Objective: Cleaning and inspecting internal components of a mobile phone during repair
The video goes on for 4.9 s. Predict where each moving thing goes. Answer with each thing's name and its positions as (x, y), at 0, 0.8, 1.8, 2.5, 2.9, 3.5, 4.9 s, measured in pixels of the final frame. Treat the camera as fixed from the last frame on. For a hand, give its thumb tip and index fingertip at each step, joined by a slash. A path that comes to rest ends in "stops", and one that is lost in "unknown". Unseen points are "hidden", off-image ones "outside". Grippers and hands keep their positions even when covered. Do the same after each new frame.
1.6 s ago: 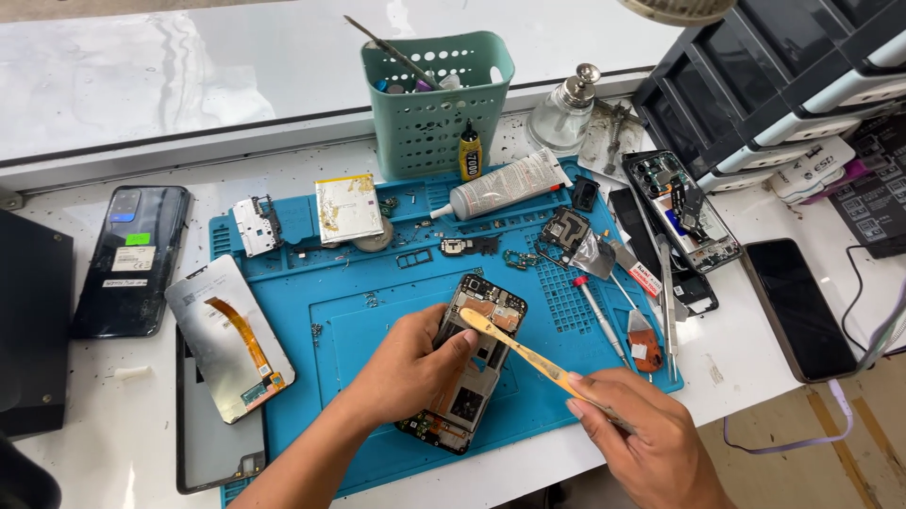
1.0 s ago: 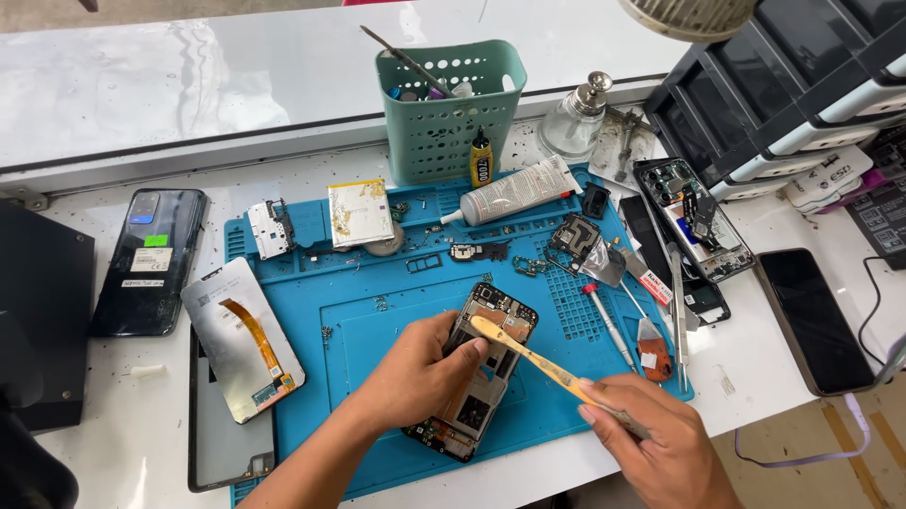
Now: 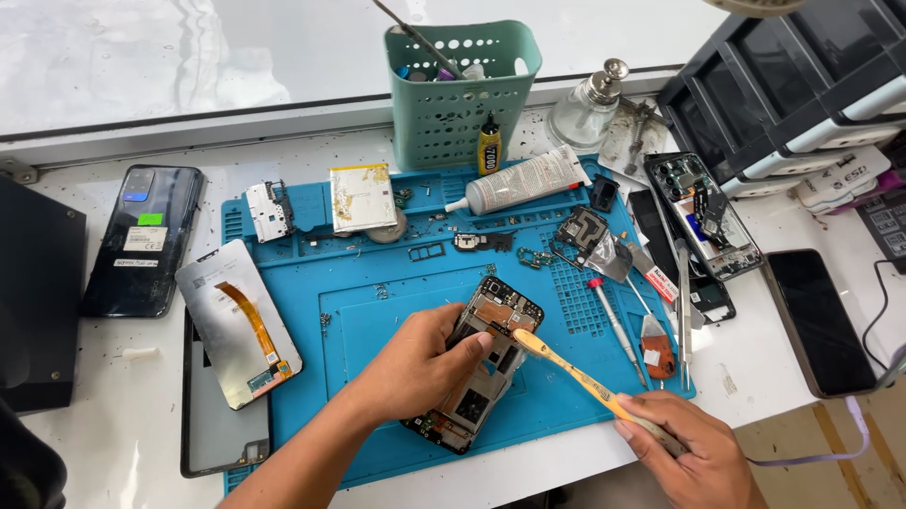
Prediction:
yellow toothbrush: (596, 390) (559, 381) (601, 399) (591, 418) (600, 401) (609, 400) (696, 361)
right hand: (625, 432)/(622, 392) (585, 426)/(582, 385) (628, 445)/(630, 405) (627, 464)/(621, 423) (631, 452)/(629, 411) (638, 445)/(636, 409) (708, 430)/(709, 387)

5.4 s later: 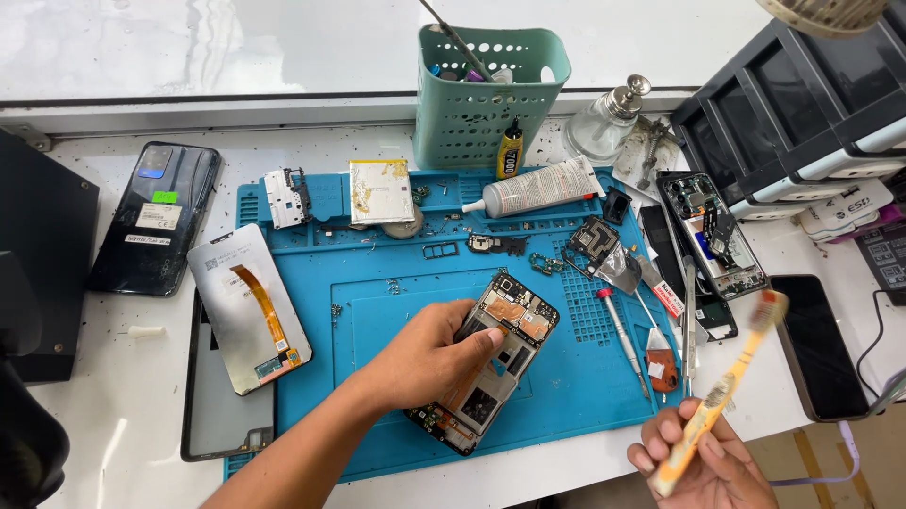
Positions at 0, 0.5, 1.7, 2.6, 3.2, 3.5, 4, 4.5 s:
yellow toothbrush: (719, 396) (719, 310) (492, 60) stops
right hand: (701, 440)/(686, 411) (652, 331)/(655, 303) (623, 202)/(610, 184) (573, 428)/(567, 419) stops

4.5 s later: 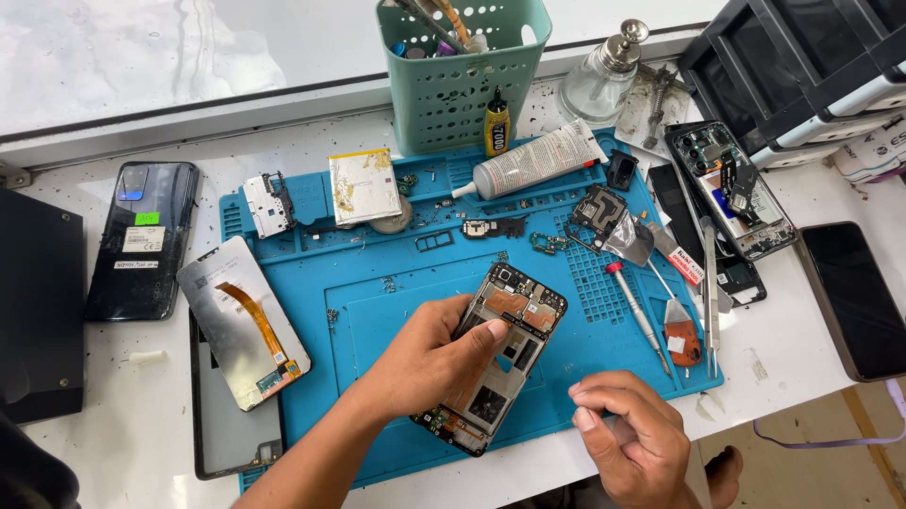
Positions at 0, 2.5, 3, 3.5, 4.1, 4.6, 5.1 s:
opened phone chassis with copper shielding: (491, 359) (500, 348) (496, 363) (481, 376) (499, 359) stops
white tissue: hidden hidden (862, 356) (549, 317) (637, 376) (634, 361) (649, 365)
left hand: (506, 320)/(513, 335) (519, 318)/(527, 317) (518, 328)/(522, 335) (513, 329)/(508, 343) (515, 323)/(520, 333) (512, 325)/(520, 331) (513, 327)/(517, 340)

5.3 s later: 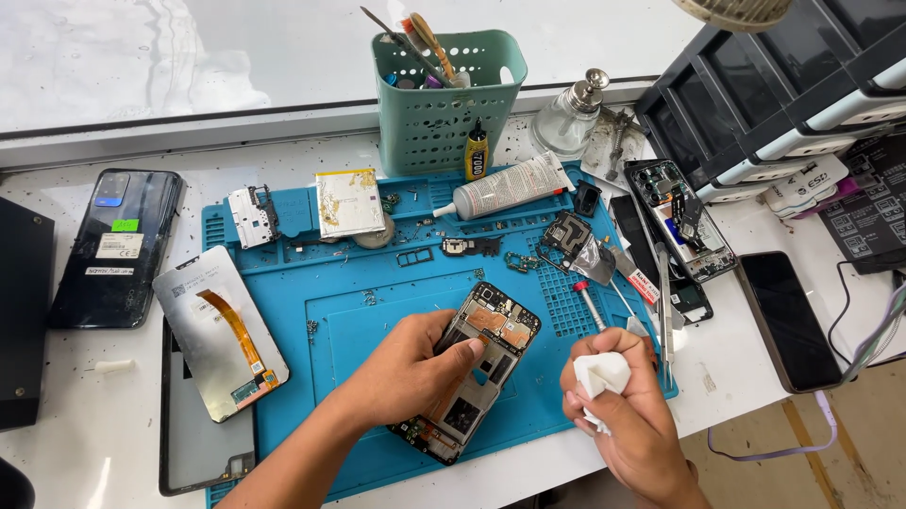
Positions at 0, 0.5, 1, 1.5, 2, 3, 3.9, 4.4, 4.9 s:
white tissue: (600, 378) (587, 372) (505, 338) (495, 331) (506, 342) (501, 337) (571, 337) (552, 351) (544, 362)
left hand: (483, 340)/(488, 353) (482, 340)/(491, 349) (483, 339)/(476, 354) (482, 333)/(467, 356) (483, 336)/(469, 359) (482, 333)/(486, 342) (468, 319)/(478, 329) stops
right hand: (580, 389)/(593, 350) (582, 383)/(597, 366) (507, 342)/(508, 326) (499, 351)/(480, 324) (523, 371)/(496, 336) (522, 358)/(494, 330) (585, 359)/(578, 326) (566, 376)/(562, 342) (560, 386)/(554, 351)

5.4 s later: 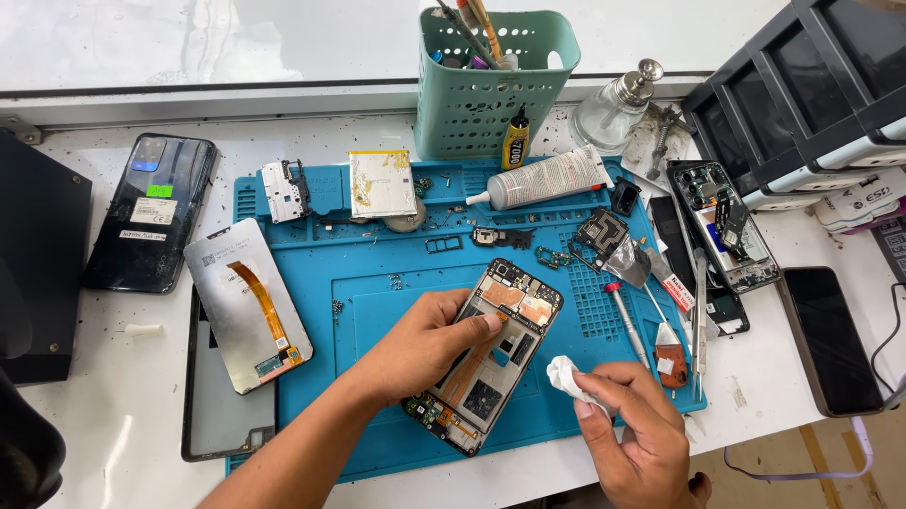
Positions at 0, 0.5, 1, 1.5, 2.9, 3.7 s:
opened phone chassis with copper shielding: (484, 358) (486, 363) (491, 366) (494, 370) stops
white tissue: (568, 378) (551, 356) (540, 337) (542, 343) (559, 355) (540, 364)
left hand: (500, 316)/(517, 317) (508, 327)/(516, 336) (510, 332)/(513, 343) (518, 339)/(503, 355) (518, 340)/(515, 349) (518, 343)/(509, 360)
right hand: (583, 402)/(579, 371) (564, 386)/(562, 346) (557, 360)/(529, 326) (551, 366)/(530, 331) (573, 379)/(563, 351) (560, 386)/(536, 359)

